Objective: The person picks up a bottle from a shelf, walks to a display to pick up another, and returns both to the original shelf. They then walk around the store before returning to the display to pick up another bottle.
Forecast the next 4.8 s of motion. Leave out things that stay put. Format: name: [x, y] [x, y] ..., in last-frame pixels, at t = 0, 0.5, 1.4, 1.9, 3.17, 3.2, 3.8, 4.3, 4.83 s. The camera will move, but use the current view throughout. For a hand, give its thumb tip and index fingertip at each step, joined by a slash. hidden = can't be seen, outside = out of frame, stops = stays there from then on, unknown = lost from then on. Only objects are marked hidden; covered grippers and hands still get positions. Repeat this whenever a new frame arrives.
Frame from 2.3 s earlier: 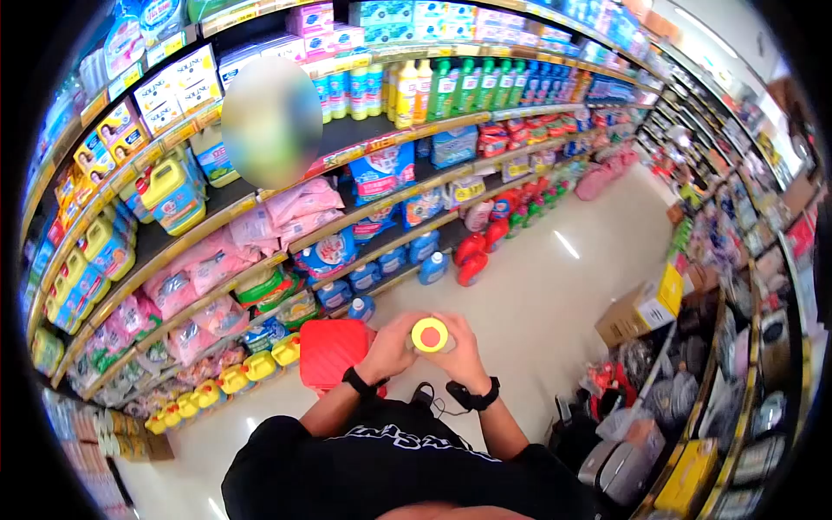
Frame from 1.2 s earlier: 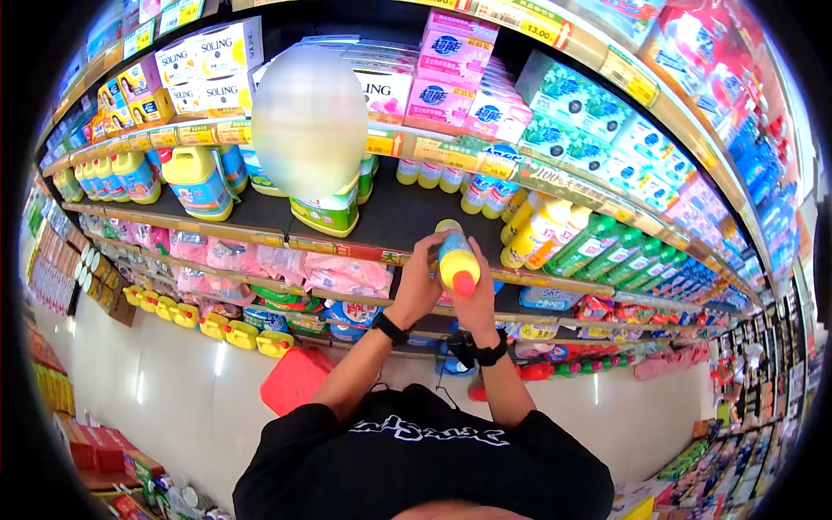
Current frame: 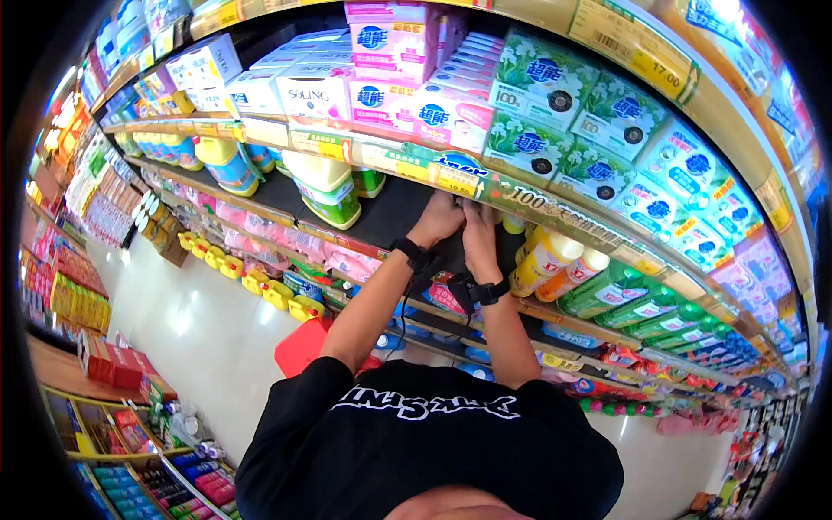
left hand: [474, 205]/[476, 186] [441, 257]/[440, 239] [169, 472]/[157, 452] [139, 436]/[131, 425] [84, 353]/[85, 351] [83, 350]/[84, 348] [78, 312]/[80, 311] [76, 295]/[78, 294] [68, 273]/[69, 270]
right hand: [467, 199]/[472, 188] [434, 230]/[438, 216] [157, 465]/[154, 443] [124, 417]/[127, 403] [83, 343]/[88, 329] [83, 343]/[88, 330] [76, 306]/[80, 300] [73, 291]/[78, 288] [67, 273]/[70, 268]

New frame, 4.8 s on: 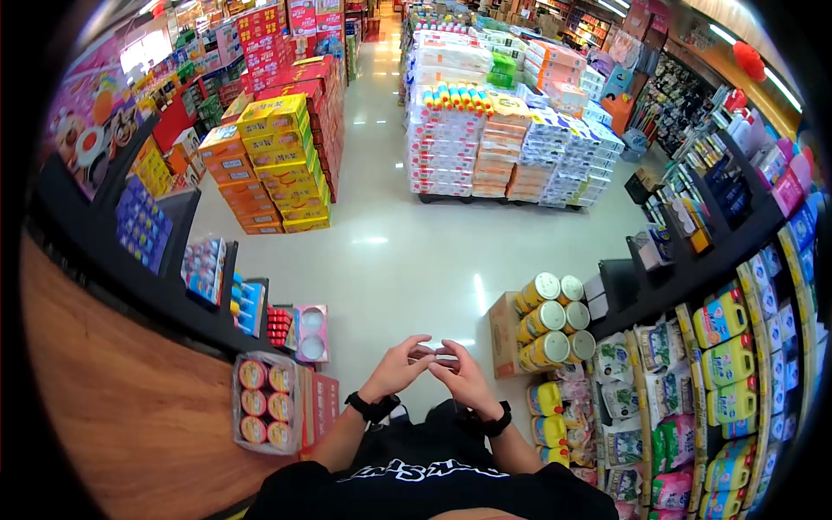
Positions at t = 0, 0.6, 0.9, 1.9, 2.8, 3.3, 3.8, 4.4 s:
left hand: [430, 359]/[430, 340] [412, 227]/[406, 219] [416, 194]/[408, 192] [412, 110]/[411, 111] [429, 86]/[427, 90] [440, 81]/[442, 81] [443, 75]/[447, 73] [441, 85]/[447, 88]
right hand: [432, 366]/[442, 342] [425, 216]/[430, 205] [429, 172]/[433, 168] [424, 99]/[433, 99] [442, 92]/[449, 94] [443, 99]/[449, 100] [444, 92]/[451, 92] [444, 99]/[456, 100]

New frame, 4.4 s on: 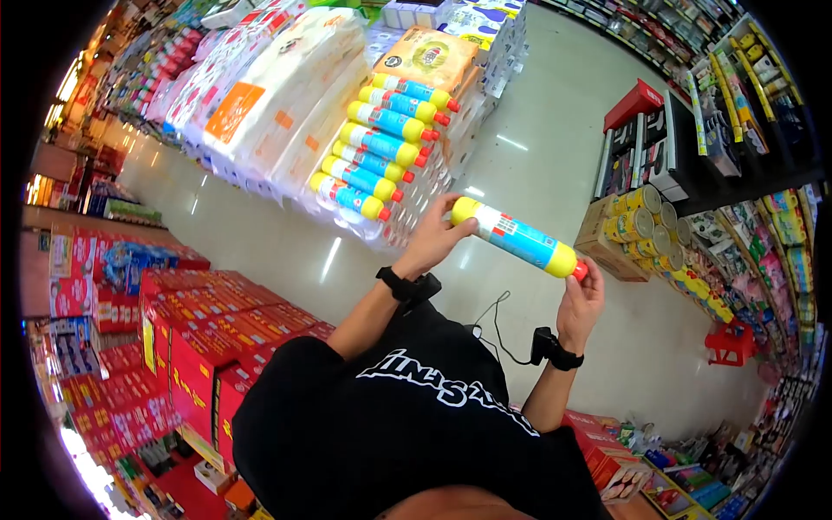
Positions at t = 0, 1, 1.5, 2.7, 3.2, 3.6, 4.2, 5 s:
yellow detergent bottle with blue label and red cap: [517, 239] [581, 316] [580, 326] [589, 341] [608, 365] [663, 363] [713, 368] [749, 364]
yellow detergent bottle with blue label and red cap: [348, 198] [348, 198] [344, 207] [368, 232] [543, 298] [661, 342] [720, 351] [755, 350]
left hand: [474, 223]/[464, 199] [318, 205]/[328, 215] [325, 210]/[330, 218] [364, 224]/[365, 221] [553, 288]/[545, 260] [678, 335]/[674, 330] [715, 352]/[711, 347] [752, 359]/[751, 356]
right hand: [570, 277]/[586, 257] [610, 318]/[608, 299] [607, 329]/[607, 309] [610, 346]/[615, 327] [608, 370]/[631, 353] [664, 364]/[680, 351] [723, 363]/[725, 364] [758, 357]/[756, 361]

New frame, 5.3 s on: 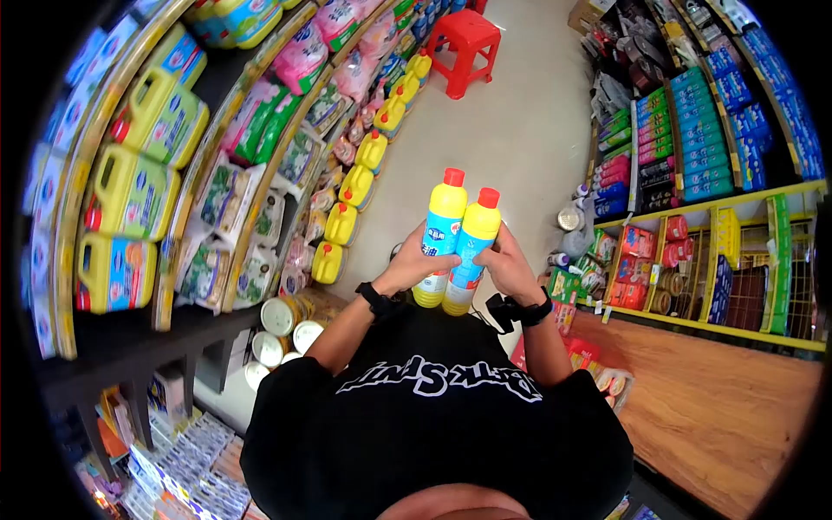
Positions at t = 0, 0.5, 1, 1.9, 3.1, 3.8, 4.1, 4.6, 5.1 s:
yellow detergent bottle with blue label and red cap: [472, 252] [532, 110] [590, 50] outside outside outside outside outside hidden
yellow detergent bottle with blue label and red cap: [441, 238] [506, 102] [569, 47] outside outside outside outside outside hidden
left hand: [459, 259]/[455, 227] [512, 119]/[508, 98] [578, 58]/[568, 43] outside outside outside outside outside outside
right hand: [472, 257]/[477, 215] [521, 104]/[530, 96] [583, 46]/[589, 45] outside outside outside outside outside outside

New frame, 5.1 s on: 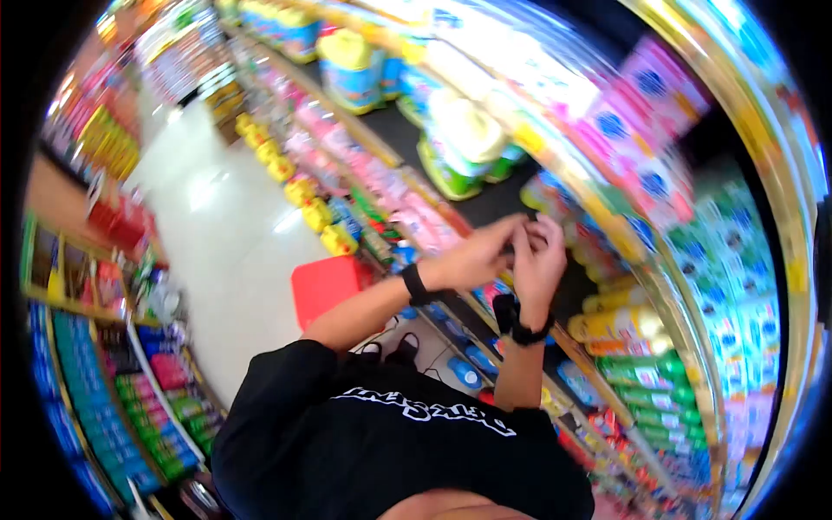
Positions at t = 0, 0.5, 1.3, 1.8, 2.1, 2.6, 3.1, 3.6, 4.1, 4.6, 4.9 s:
left hand: [513, 259]/[529, 218] [253, 345]/[253, 322] [124, 343]/[123, 332] [107, 283]/[108, 281] [106, 252]/[107, 252] [101, 182]/[101, 182] [110, 140]/[109, 141] [114, 121]/[114, 121] [121, 93]/[121, 94] [135, 74]/[135, 75] [138, 68]/[137, 69]
right hand: [518, 227]/[536, 215] [261, 313]/[270, 290] [121, 331]/[122, 316] [98, 281]/[101, 274] [97, 248]/[100, 244] [97, 178]/[100, 176] [108, 134]/[110, 135] [111, 117]/[113, 117] [121, 91]/[122, 91] [134, 69]/[135, 70] [136, 64]/[137, 65]

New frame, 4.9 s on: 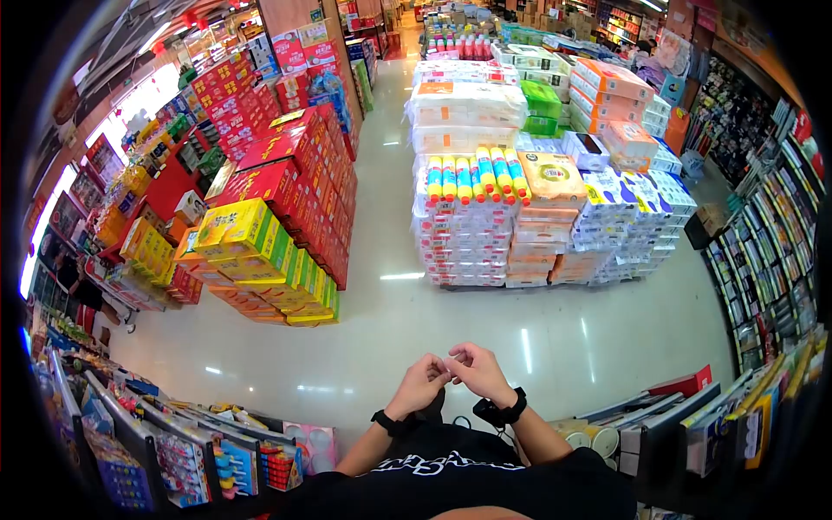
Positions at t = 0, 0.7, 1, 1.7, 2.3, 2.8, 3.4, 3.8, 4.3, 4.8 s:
yellow detergent bottle with orange picture on blue label: [434, 179] [434, 179] [434, 179] [434, 178] [429, 177] [427, 180] [422, 185] [454, 192] [544, 285] [572, 468]
yellow detergent bottle with orange picture on blue label: [449, 179] [449, 179] [449, 179] [449, 179] [448, 178] [447, 178] [446, 192] [478, 223] [546, 354] outside
left hand: [450, 373]/[444, 369] [473, 215]/[473, 212] [486, 192]/[483, 188] [437, 179]/[423, 175] [431, 175]/[430, 176] [427, 180]/[430, 179] [419, 185]/[430, 183] [446, 191]/[466, 189] [532, 284]/[561, 292] [565, 465]/[568, 494]
right hand: [448, 361]/[450, 356] [472, 206]/[481, 203] [491, 187]/[501, 184] [475, 174]/[479, 179] [445, 186]/[452, 190] [443, 188]/[450, 189] [452, 205]/[460, 209] [479, 244]/[494, 239] [535, 380]/[549, 395] outside

